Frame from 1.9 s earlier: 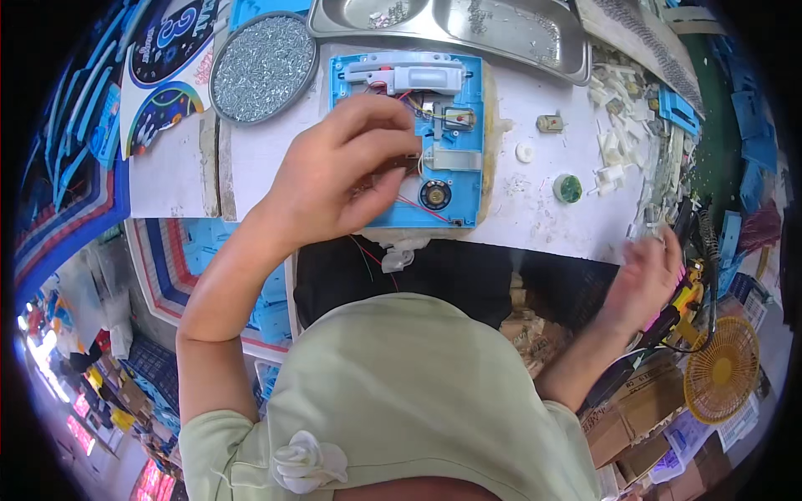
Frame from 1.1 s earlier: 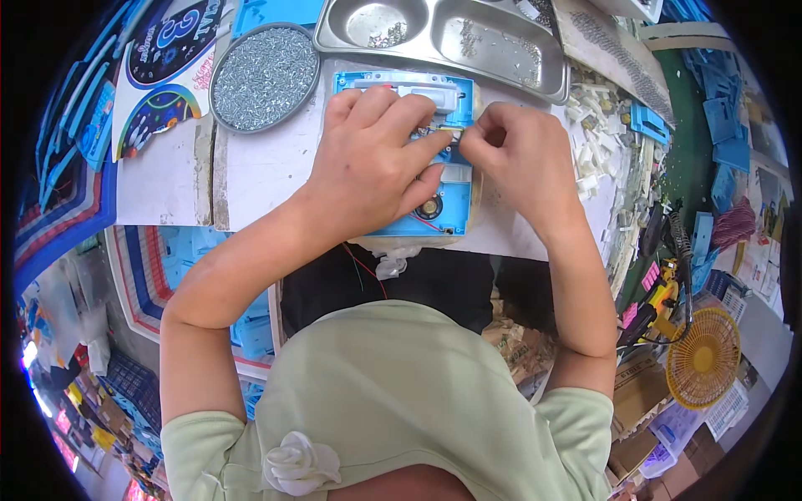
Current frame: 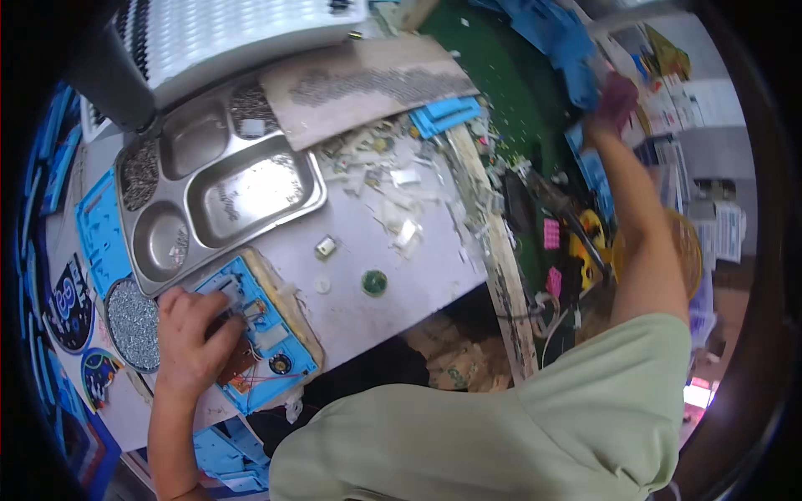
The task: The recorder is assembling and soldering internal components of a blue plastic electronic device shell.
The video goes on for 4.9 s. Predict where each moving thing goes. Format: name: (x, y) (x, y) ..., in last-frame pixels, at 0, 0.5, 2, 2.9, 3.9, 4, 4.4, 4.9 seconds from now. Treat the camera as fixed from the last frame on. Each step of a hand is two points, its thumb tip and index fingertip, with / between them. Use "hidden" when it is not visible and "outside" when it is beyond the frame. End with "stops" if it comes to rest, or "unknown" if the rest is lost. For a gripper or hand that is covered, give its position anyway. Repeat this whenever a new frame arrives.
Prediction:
blue plastic back cover: hidden (584, 114) (239, 333) (246, 330) stops
left hand: (229, 332)/(232, 320) (241, 318)/(236, 304) (235, 367)/(187, 330) (141, 338)/(135, 337) (193, 339)/(180, 334) (193, 340)/(181, 334) (201, 352)/(201, 343) (233, 333)/(228, 330)
right hand: (583, 147)/(585, 126) (605, 96)/(602, 90) (285, 318)/(265, 299) (219, 318)/(211, 305) (256, 260)/(250, 252) (260, 259)/(254, 251) (227, 316)/(205, 317) (263, 251)/(263, 242)

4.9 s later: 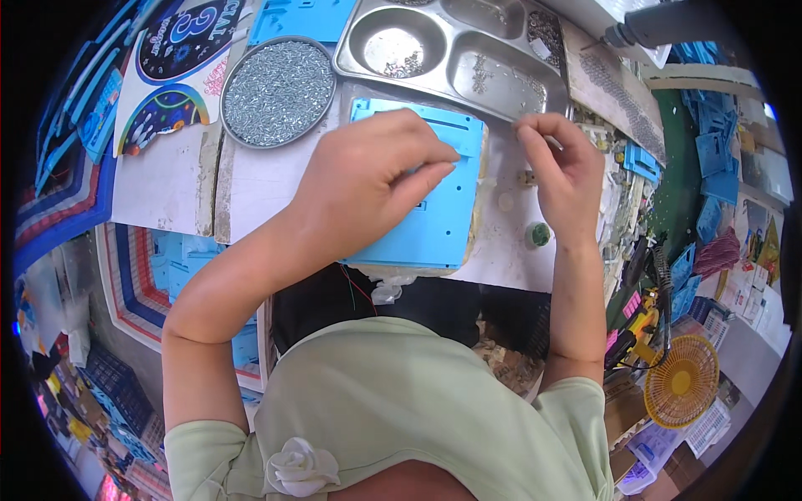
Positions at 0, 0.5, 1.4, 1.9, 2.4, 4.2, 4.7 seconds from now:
gray electric screwdriver: (667, 24) hidden hidden hidden outside (684, 189) (654, 254)
left hand: (438, 173)/(440, 165) (442, 196)/(453, 181) (411, 208)/(423, 197) (395, 198)/(409, 184) (277, 92)/(269, 87) (271, 70)/(259, 66) (259, 93)/(262, 83)
right hand: (515, 136)/(516, 130) (500, 129)/(498, 121) (504, 128)/(505, 108) (564, 113)/(568, 99) unknown

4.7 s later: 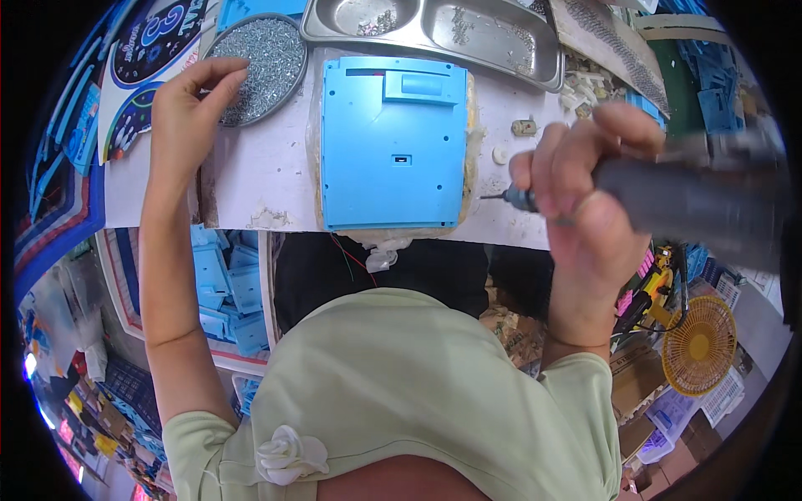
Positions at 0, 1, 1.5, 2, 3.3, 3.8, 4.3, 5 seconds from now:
gray electric screwdriver: (670, 200) (635, 293) (654, 218) (656, 86) (508, 11) outside outside outside
left hand: (234, 72)/(237, 62) (384, 176)/(365, 177) (391, 179)/(369, 179) (392, 183)/(368, 182) (381, 168)/(378, 158) (339, 147)/(335, 137) (362, 159)/(342, 153) (348, 103)/(322, 104)
right hand: (589, 210)/(592, 67) (496, 283)/(516, 269) (510, 210)/(537, 177) (539, 98)/(556, 48) (466, 231)/(460, 24) outside outside unknown

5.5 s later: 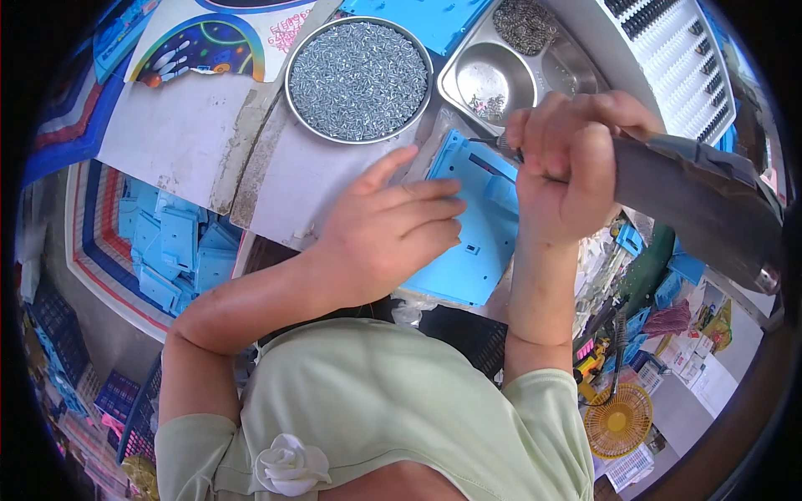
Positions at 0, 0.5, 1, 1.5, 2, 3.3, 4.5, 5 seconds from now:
gray electric screwdriver: (664, 185) (626, 153) (631, 206) (605, 365) (536, 360) (479, 447) (630, 371) (631, 366)
left hand: (435, 232)/(443, 225) (441, 234)/(442, 231) (444, 229)/(444, 220) (424, 225)/(430, 214) (365, 92)/(349, 85) (331, 216)/(352, 157) (449, 248)/(479, 240) (415, 236)/(443, 230)
right hand: (575, 132)/(608, 92) (498, 109)/(528, 103) (532, 168)/(552, 134) (564, 356)/(600, 254) (430, 311)/(477, 268) (376, 361)/(417, 327) (575, 324)/(600, 295) (582, 321)/(613, 270)

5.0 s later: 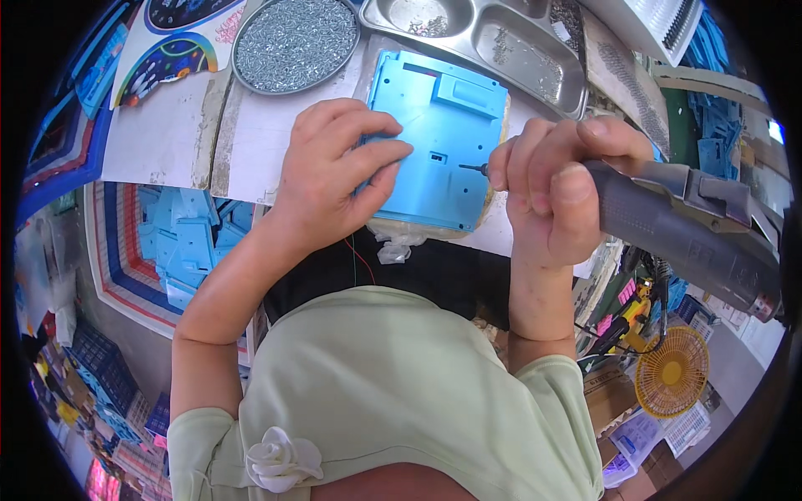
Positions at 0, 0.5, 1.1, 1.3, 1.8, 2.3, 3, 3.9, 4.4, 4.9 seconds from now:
blue plastic back cover: (434, 140) (434, 140) (434, 140) (428, 145) (381, 121) hidden hidden hidden hidden hidden
gray electric screwdriver: (658, 219) (630, 206) (675, 252) (686, 251) (697, 275) (717, 129) (687, 39) stops
blue device shell with black battery holder: hidden hidden hidden hidden hidden hidden hidden (476, 164) (442, 137) (424, 142)
left hand: (378, 164)/(402, 147) (392, 165)/(413, 149) (404, 140)/(419, 104) (457, 106)/(465, 71) (317, 120)/(303, 72) (180, 237)/(187, 253) unknown
right hand: (563, 177)/(586, 108) (489, 160)/(519, 90) (625, 218)/(654, 131) (630, 210)/(657, 143) (660, 237)/(678, 199) (673, 98)/(679, 73) (705, 155)/(750, 166) (564, 153)/(487, 115) (489, 148)/(525, 102) (476, 159)/(495, 115)

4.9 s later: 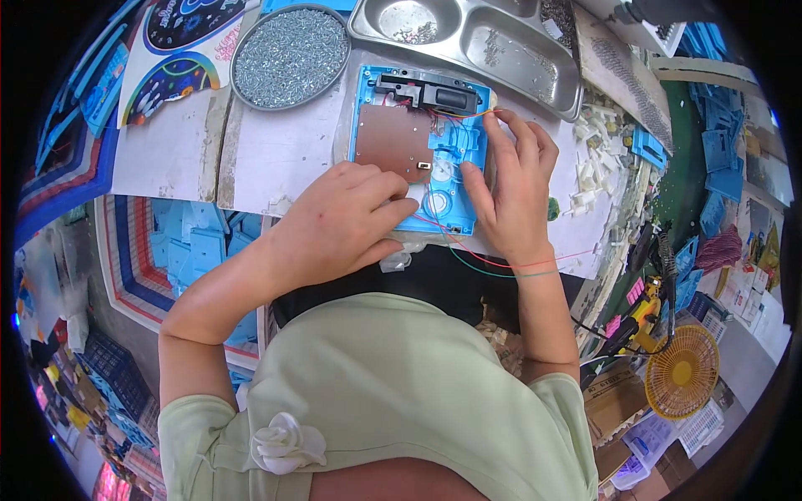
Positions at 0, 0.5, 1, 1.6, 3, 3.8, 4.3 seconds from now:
small white plastic piece: hidden hidden hidden hidden hidden (626, 199) (597, 91)
left hand: (394, 246)/(422, 206) (381, 253)/(391, 247) (345, 274)/(348, 259) (353, 242)/(358, 229) (351, 234)/(358, 218) (530, 61)/(526, 56) (529, 68)/(522, 55)
right hand: (473, 164)/(488, 119) (419, 235)/(416, 207) (368, 239)/(372, 219) unknown

